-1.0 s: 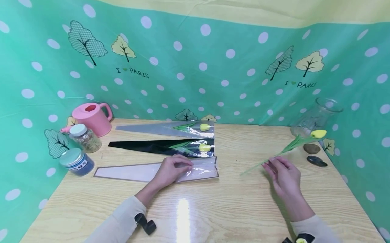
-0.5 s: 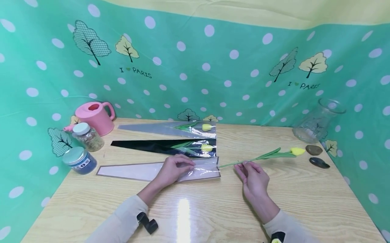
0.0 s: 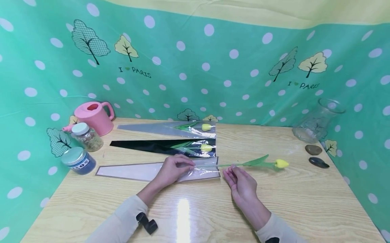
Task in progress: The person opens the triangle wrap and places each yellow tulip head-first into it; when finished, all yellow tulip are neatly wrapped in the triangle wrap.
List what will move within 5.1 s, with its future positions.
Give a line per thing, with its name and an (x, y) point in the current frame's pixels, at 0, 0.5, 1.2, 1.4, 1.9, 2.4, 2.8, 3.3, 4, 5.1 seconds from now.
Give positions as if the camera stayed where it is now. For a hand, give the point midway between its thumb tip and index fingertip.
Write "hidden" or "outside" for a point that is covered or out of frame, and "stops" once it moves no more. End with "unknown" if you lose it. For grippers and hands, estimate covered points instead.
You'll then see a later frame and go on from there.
yellow tulip with green stem: (249, 164) (246, 170) (246, 170) (245, 170) (234, 169) (211, 169) (205, 170) (206, 169) (200, 171) (178, 170)
right hand: (231, 167) (272, 159) (267, 170) (267, 171) (254, 170) (230, 169) (225, 171) (240, 172) (233, 172) (213, 174)

